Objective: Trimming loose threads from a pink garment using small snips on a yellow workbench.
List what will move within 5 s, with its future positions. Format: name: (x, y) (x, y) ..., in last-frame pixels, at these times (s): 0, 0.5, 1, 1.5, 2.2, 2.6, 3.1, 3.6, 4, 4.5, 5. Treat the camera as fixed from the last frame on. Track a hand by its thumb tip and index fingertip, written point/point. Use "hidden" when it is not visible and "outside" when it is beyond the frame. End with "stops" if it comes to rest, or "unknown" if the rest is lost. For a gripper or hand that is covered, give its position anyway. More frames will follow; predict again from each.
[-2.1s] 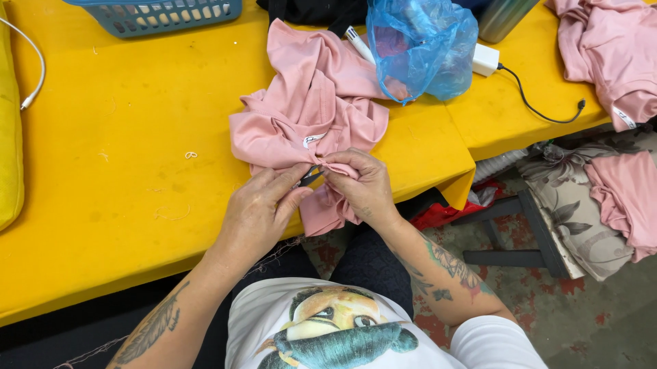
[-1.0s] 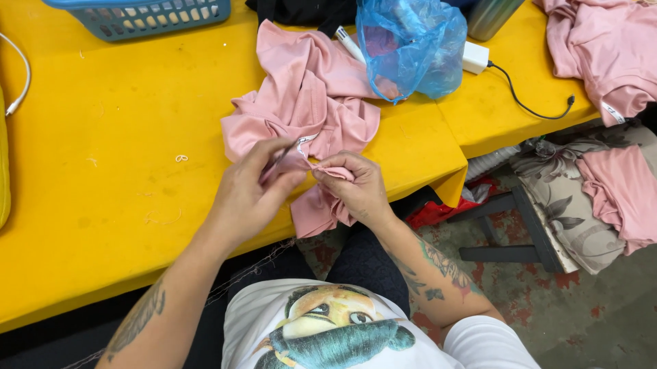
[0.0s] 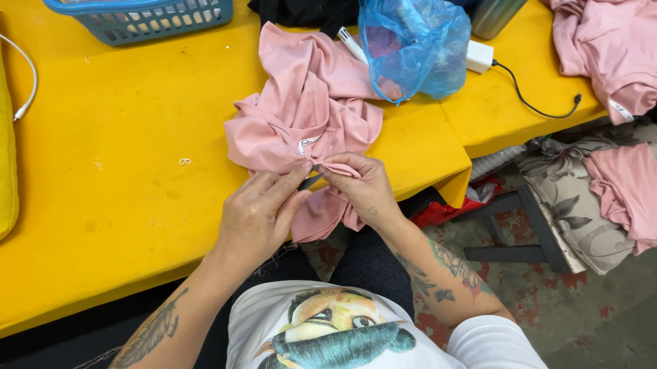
pink garment: (307, 120) (307, 121) (307, 121) (308, 121) (308, 121) (310, 120) (313, 120) (312, 110) (313, 110) (311, 106) (307, 105)
small thread snips: (305, 183) (302, 183) (299, 180) (303, 177) (304, 177) (312, 176) (295, 152) (315, 153) (248, 113) (241, 115) (232, 119)
left hand: (311, 191)/(316, 168) (311, 191)/(317, 166) (309, 184)/(315, 166) (311, 177)/(320, 164) (314, 184)/(321, 165) (316, 178)/(326, 163) (306, 158)/(314, 149) (302, 148)/(309, 131) (242, 115)/(244, 109) (243, 100)/(238, 100) (237, 122)/(244, 107)
right hand: (318, 171)/(319, 160) (319, 175)/(321, 165) (320, 177)/(322, 167) (323, 176)/(324, 170) (331, 174)/(328, 178) (332, 176)/(329, 183) (334, 169)/(333, 188) (318, 148)/(316, 160) (305, 155)/(302, 154) (311, 133)/(306, 141) (295, 146)/(281, 140)

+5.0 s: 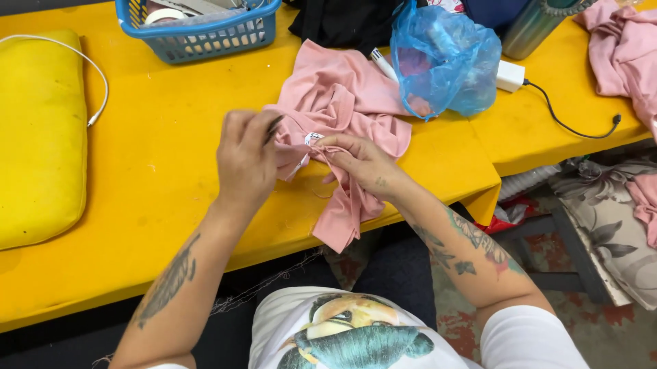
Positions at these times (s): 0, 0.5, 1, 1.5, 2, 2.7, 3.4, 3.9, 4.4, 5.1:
pink garment: (339, 118) (333, 125) stops
small thread snips: (272, 128) (302, 182) (293, 201) (276, 173) (297, 196) (301, 194) (306, 200) (302, 203) (300, 206) (314, 167)
left hand: (276, 131)/(283, 118) (300, 171)/(308, 165) (294, 194)/(297, 175) (294, 175)/(285, 152) (302, 204)/(300, 183) (304, 204)/(301, 183) (312, 203)/(316, 190) (311, 212)/(310, 192) (312, 214)/(308, 196) (322, 189)/(323, 181)
right hand: (325, 155)/(312, 149) (321, 181)/(316, 173) (312, 196)/(301, 159) (310, 195)/(304, 162) (309, 197)/(305, 161) (310, 200)/(307, 165) (310, 206)/(305, 173) (327, 219)/(314, 162) (327, 206)/(323, 154) (345, 186)/(343, 170)

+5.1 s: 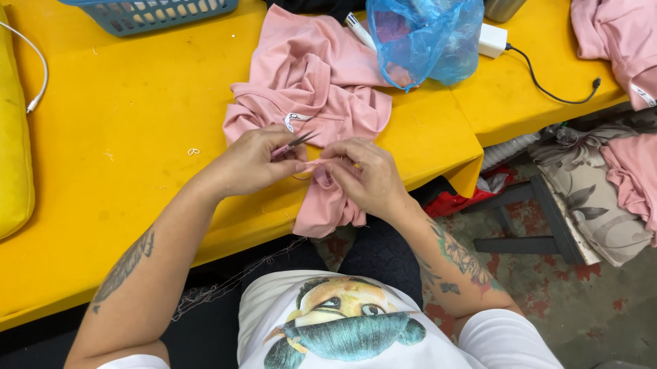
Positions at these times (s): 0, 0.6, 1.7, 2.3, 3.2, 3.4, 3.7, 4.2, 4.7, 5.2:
pink garment: (308, 103) (326, 88) (316, 81) (315, 82) (309, 85) (309, 86) (306, 86) (308, 86) stops
small thread snips: (291, 146) (288, 47) (273, 103) (279, 108) (289, 152) (286, 156) (284, 160) (283, 160) (273, 147) (261, 138)
left hand: (301, 169)/(301, 160) (303, 84)/(298, 77) (285, 121)/(288, 111) (288, 127)/(290, 120) (288, 164)/(288, 135) (286, 168)/(285, 141) (286, 172)/(283, 145) (289, 168)/(288, 145) (290, 159)/(285, 140) (276, 141)/(274, 131)
right hand: (325, 164)/(321, 147) (351, 51)/(352, 43) (295, 122)/(295, 116) (302, 129)/(301, 129) (292, 138)/(293, 131) (293, 142)/(295, 135) (291, 146)/(295, 141) (295, 148)/(298, 144) (300, 148)/(304, 140) (297, 140)/(299, 126)

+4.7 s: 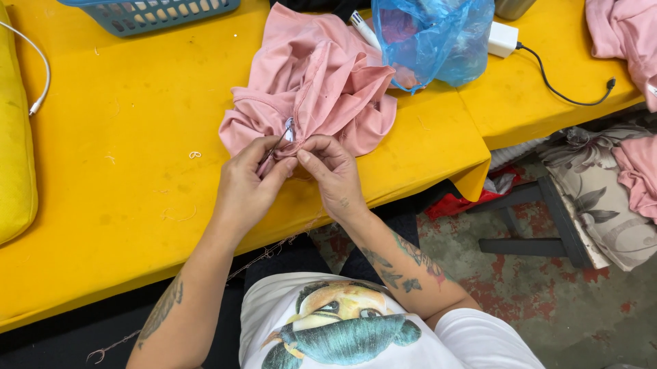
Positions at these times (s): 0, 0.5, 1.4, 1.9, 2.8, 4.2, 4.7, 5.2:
small thread snips: (274, 150) (261, 140) (277, 130) (285, 128) (302, 161) (298, 138) (287, 142) (294, 136)
left hand: (291, 162)/(286, 143) (276, 144)/(275, 134) (290, 137)/(290, 132) (293, 136)/(292, 130) (310, 169)/(312, 143) (308, 146)/(313, 141) (303, 141)/(307, 138) (302, 143)/(306, 140)
right hand: (301, 150)/(306, 142) (298, 143)/(300, 129) (307, 134)/(310, 134) (315, 151)/(314, 149) (318, 148)/(316, 145) (331, 150)/(332, 149) (329, 145)/(332, 144) (325, 155)/(324, 153)

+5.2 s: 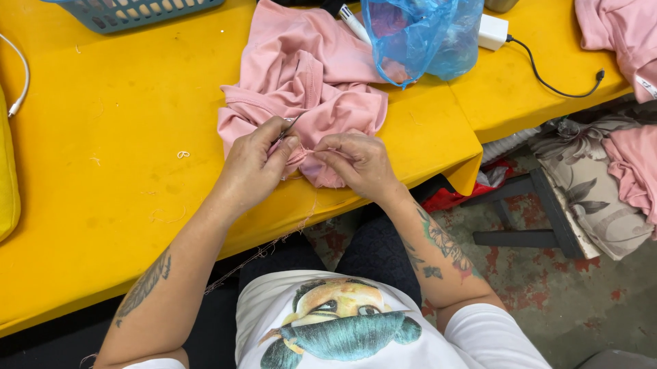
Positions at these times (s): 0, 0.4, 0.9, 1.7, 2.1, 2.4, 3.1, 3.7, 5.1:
small thread snips: (284, 132) (290, 127) (308, 173) (312, 172) (313, 171) (312, 170) (299, 150) (297, 144) (329, 156)
left hand: (293, 140)/(297, 137) (303, 149)/(297, 114) (316, 184)/(316, 155) (316, 186)/(316, 159) (319, 183)/(319, 157) (319, 183)/(320, 158) (317, 151)/(318, 138) (308, 148)/(311, 141) (328, 161)/(334, 151)
right hand: (316, 151)/(315, 149) (323, 151)/(319, 147) (324, 157)/(321, 152) (335, 153)/(331, 147) (334, 153)/(329, 147) (333, 156)/(329, 149) (330, 153)/(326, 150) (323, 158)/(320, 155) (337, 157)/(339, 151)

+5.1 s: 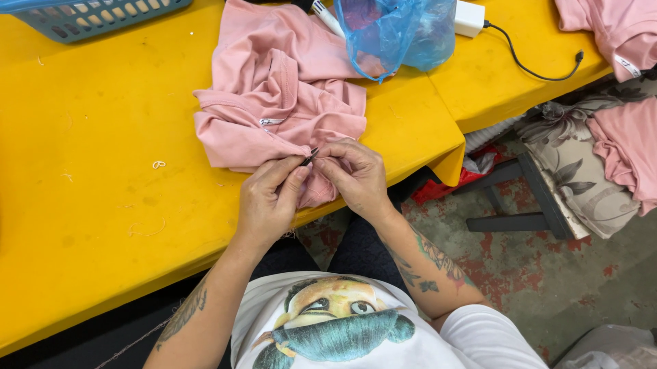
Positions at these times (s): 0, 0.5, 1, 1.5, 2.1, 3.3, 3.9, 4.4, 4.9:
small thread snips: (305, 161) (302, 156) (290, 176) (277, 158) (276, 159) (287, 169) (276, 155) (277, 151) (301, 168)
left hand: (304, 166)/(309, 155) (293, 159)/(308, 153) (301, 180)/(298, 161) (291, 160)/(293, 154) (289, 154)/(292, 154) (289, 156)/(296, 153) (292, 150)/(297, 154) (296, 148)/(300, 151) (303, 175)/(305, 147)
right hand: (315, 161)/(317, 155) (314, 158)/(315, 155) (320, 159)/(320, 163) (314, 169)/(316, 176) (304, 159)/(299, 157) (306, 160)/(301, 151) (312, 162)/(306, 161) (310, 156)/(324, 164) (317, 154)/(344, 119)

